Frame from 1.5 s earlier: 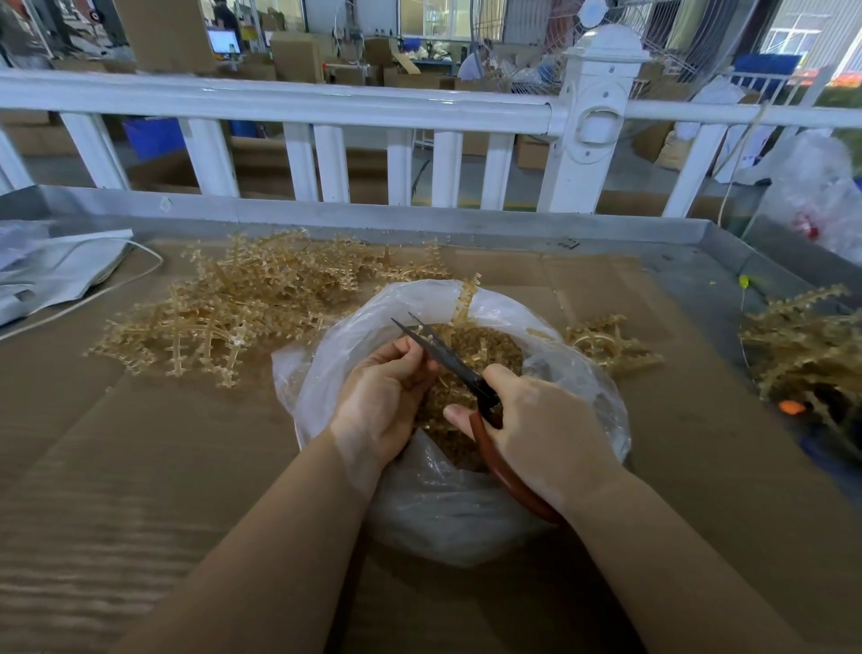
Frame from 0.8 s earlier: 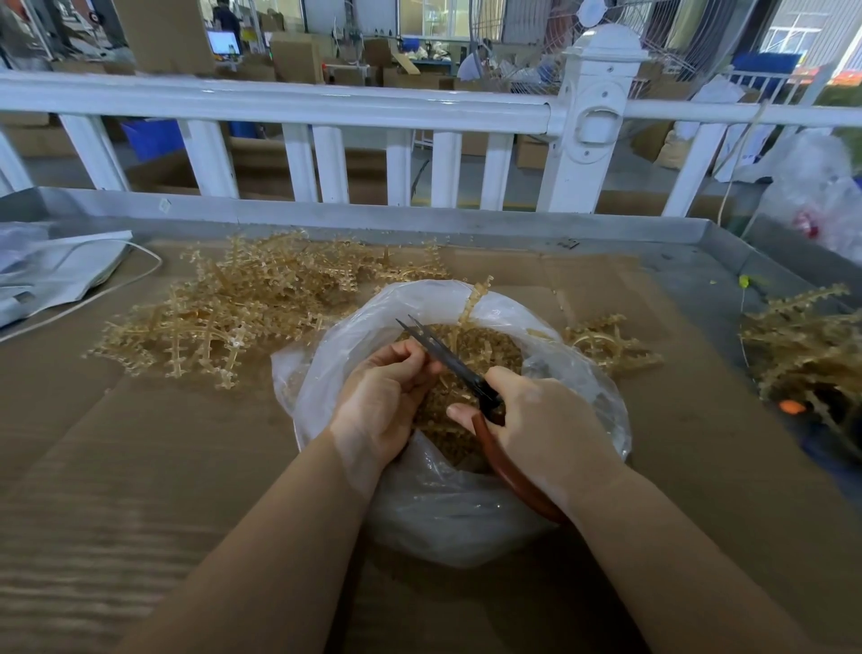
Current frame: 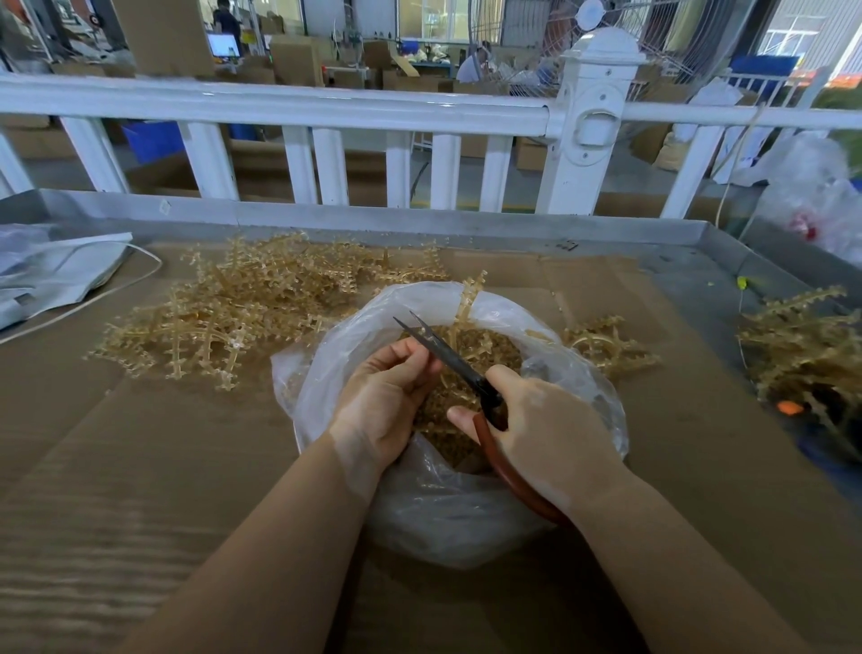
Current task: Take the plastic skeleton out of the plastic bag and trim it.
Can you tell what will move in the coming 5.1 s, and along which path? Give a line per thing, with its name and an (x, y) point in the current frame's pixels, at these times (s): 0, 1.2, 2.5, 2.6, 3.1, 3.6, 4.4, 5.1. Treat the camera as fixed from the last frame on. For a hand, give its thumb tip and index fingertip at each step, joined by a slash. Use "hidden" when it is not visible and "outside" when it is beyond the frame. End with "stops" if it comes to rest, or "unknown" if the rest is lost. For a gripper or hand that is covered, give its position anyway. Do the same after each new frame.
red-handled scissors: (489, 398) (489, 399) (489, 399) (499, 383) (518, 363) (544, 340) (553, 316) (562, 322)
gold plastic branch skeleton: (459, 329) (461, 329) (461, 329) (443, 324) (435, 314) (444, 283) (447, 231) (483, 360)
left hand: (432, 352)/(434, 346) (436, 357)/(439, 349) (429, 355)/(430, 349) (423, 355)/(430, 347) (431, 329)/(423, 336) (422, 323)/(424, 321) (429, 260)/(444, 246) (440, 364)/(475, 349)
right hand: (448, 406)/(483, 406) (446, 399)/(481, 401) (446, 402)/(482, 409) (455, 382)/(488, 402) (485, 360)/(502, 367) (513, 350)/(517, 336) (511, 329)/(517, 312) (515, 348)/(524, 311)

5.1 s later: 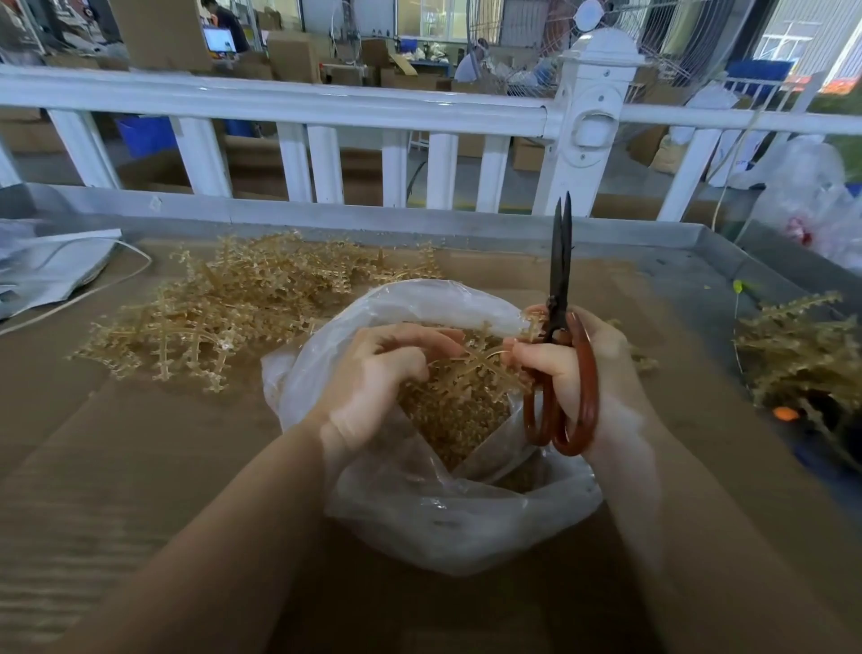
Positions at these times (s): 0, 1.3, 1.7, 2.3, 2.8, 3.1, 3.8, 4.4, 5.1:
red-handled scissors: (559, 326) (524, 319) (527, 354) (521, 385) (522, 384) (521, 386) (523, 393) (536, 403) (534, 406)
gold plastic branch skeleton: (478, 364) (465, 349) (450, 353) (446, 352) (449, 355) (439, 354) (450, 359) stops
left hand: (434, 368)/(470, 353) (483, 371)/(484, 366) (456, 349)/(456, 363) (447, 348)/(450, 362) (448, 359)/(439, 352) (435, 346)/(431, 354) (453, 360)/(435, 346) (446, 365)/(430, 350) (454, 370)/(438, 360)
right hand: (510, 352)/(520, 314) (474, 352)/(491, 313) (483, 358)/(496, 343) (487, 388)/(506, 383) (488, 391)/(509, 372) (487, 396)/(510, 367) (485, 397)/(499, 367) (497, 411)/(501, 392) (493, 414)/(518, 419)

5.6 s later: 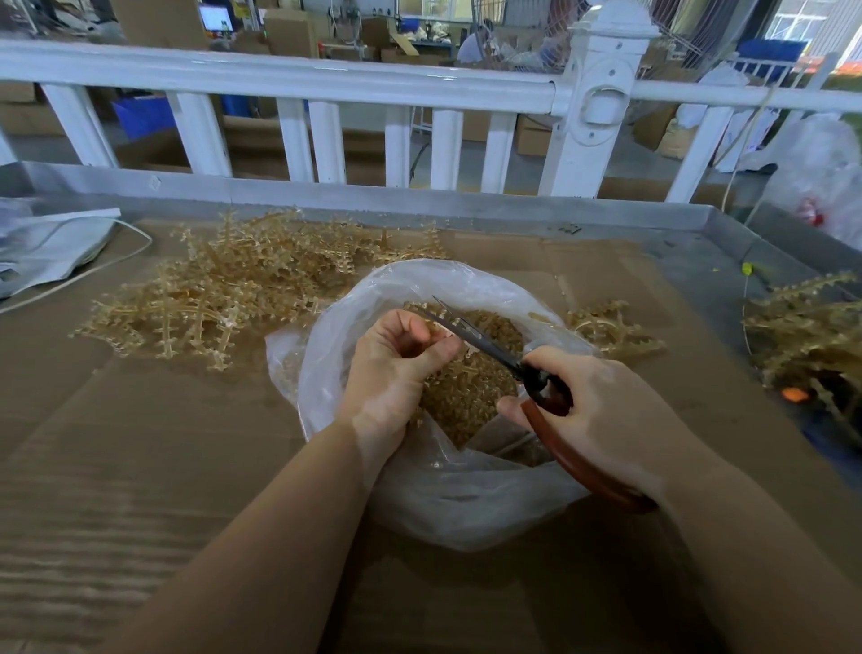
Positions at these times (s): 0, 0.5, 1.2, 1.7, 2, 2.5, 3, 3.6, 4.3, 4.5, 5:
red-handled scissors: (536, 383) (531, 382) (532, 383) (537, 387) (535, 386) (527, 380) (522, 378) (527, 376) (525, 376) (527, 372) (503, 374)
gold plastic branch skeleton: (451, 330) (449, 330) (445, 336) (449, 341) (449, 340) (456, 343) (456, 341) (451, 339) (455, 345) (454, 351) (452, 351)
left hand: (460, 347)/(429, 339) (456, 350)/(429, 342) (461, 351)/(432, 340) (460, 356)/(435, 344) (460, 356)/(435, 345) (464, 364)/(439, 353) (463, 364)/(441, 351) (439, 330)/(413, 314) (446, 335)/(430, 314) (444, 333)/(437, 314) (437, 334)/(435, 322)
right hand: (494, 398)/(521, 393) (494, 402)/(515, 393) (486, 399)/(521, 403) (501, 403)/(509, 394) (493, 404)/(508, 391) (483, 388)/(515, 394) (478, 385)/(514, 396) (486, 381)/(516, 395) (486, 379)/(505, 384) (486, 376)/(514, 388) (464, 382)/(491, 377)

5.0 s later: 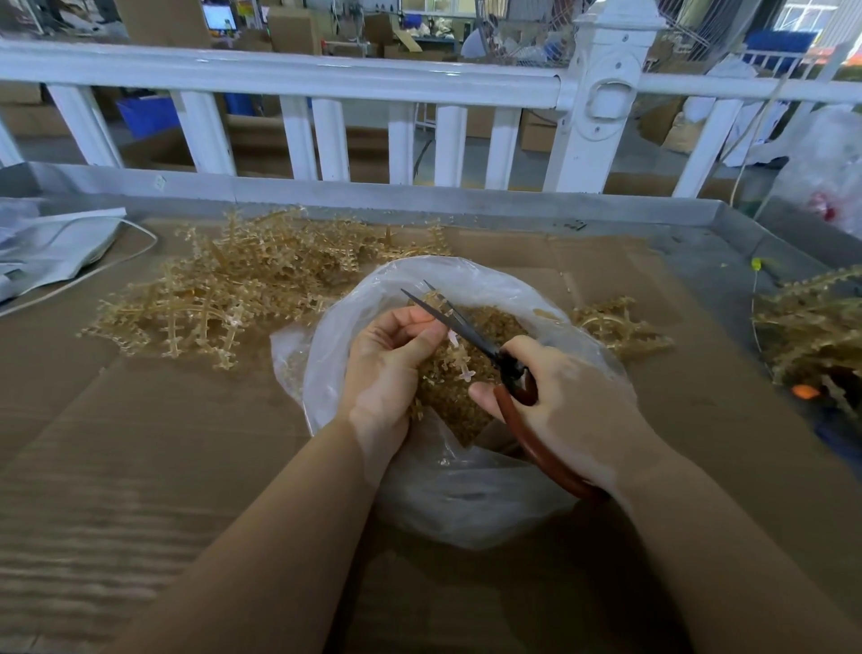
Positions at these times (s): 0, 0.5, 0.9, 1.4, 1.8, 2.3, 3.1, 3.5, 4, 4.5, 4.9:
red-handled scissors: (509, 372) (497, 367) (500, 367) (510, 372) (510, 372) (513, 375) (526, 356) (512, 307) (532, 287) (565, 282) (578, 273)
gold plastic branch skeleton: (457, 349) (458, 349) (461, 349) (454, 360) (454, 361) (458, 365) (465, 356) (472, 357) (481, 349) (489, 339) (492, 325)
left hand: (442, 331)/(440, 320) (445, 331)/(441, 319) (453, 333)/(431, 313) (444, 324)/(444, 323) (448, 327)/(448, 329) (449, 330)/(448, 331) (456, 335)/(442, 310) (464, 343)/(450, 312) (470, 352)/(460, 317) (489, 359)/(479, 321) (520, 361)/(520, 394)
right hand: (470, 381)/(496, 375) (455, 370)/(487, 377) (457, 372)/(491, 383) (467, 378)/(496, 375) (466, 375)/(494, 382) (466, 377)/(501, 383) (484, 355)/(505, 373) (473, 320)/(481, 307) (481, 326)/(496, 279) (506, 312)/(527, 268) (518, 294)/(542, 257)

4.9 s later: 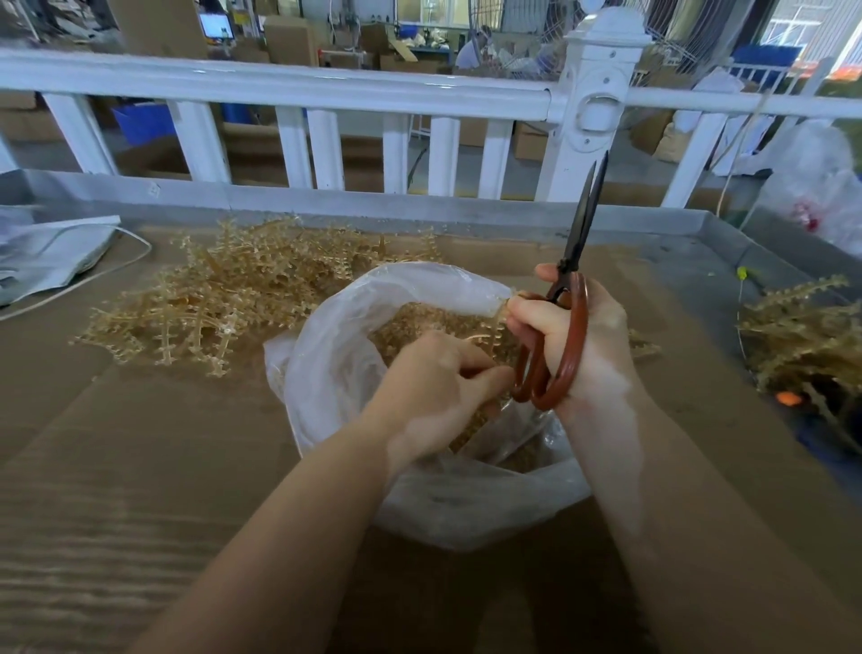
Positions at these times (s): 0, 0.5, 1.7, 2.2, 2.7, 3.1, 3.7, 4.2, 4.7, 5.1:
red-handled scissors: (566, 283) (566, 294) (542, 300) (502, 277) (520, 291) (510, 302) (495, 308) (503, 302) (519, 361) (520, 378)
gold plastic branch skeleton: (482, 333) (458, 314) (461, 316) (463, 305) (488, 347) (467, 341) (461, 337) (460, 346) (456, 332) (449, 338)
left hand: (510, 369)/(510, 401) (475, 327)/(444, 316) (466, 362)/(459, 328) (473, 346)/(473, 331) (490, 372)/(503, 357) (462, 355)/(469, 336) (461, 367)/(456, 334) (458, 362)/(461, 335) (450, 344)/(441, 322) (444, 356)/(427, 311)
right hand: (508, 303)/(531, 267) (498, 315)/(528, 279) (491, 343)/(518, 292) (461, 307)/(473, 260) (477, 309)/(494, 281) (471, 315)/(478, 293) (462, 345)/(456, 304) (460, 318)/(460, 294) (481, 364)/(487, 356) (481, 384)/(495, 358)

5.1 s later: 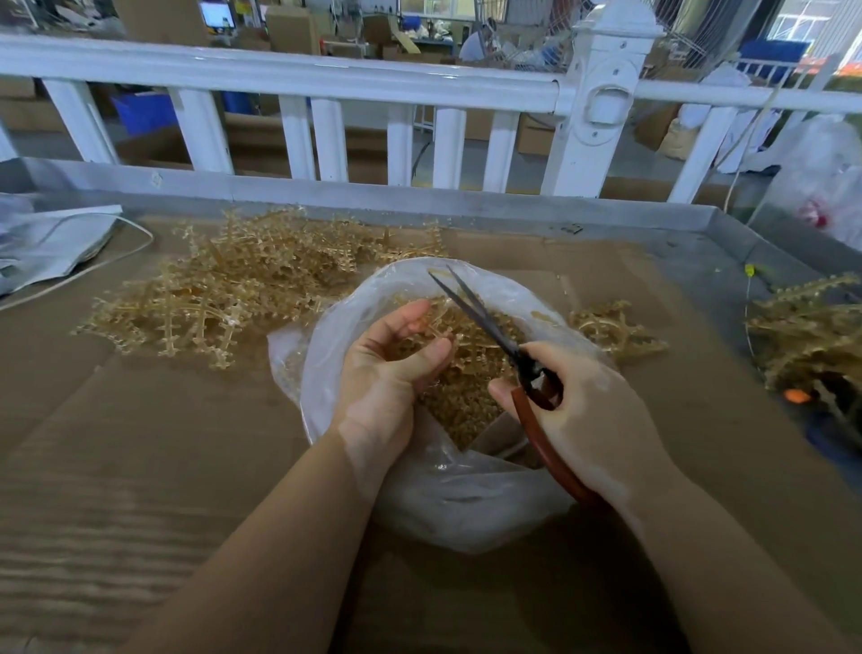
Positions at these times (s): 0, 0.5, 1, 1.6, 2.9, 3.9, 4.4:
red-handled scissors: (528, 372) (526, 374) (518, 392) (515, 392) (517, 402) stops
right hand: (488, 378)/(503, 352) (489, 382)/(500, 356) (481, 402)/(489, 365) (479, 406)/(491, 381) (477, 414)/(505, 406) stops

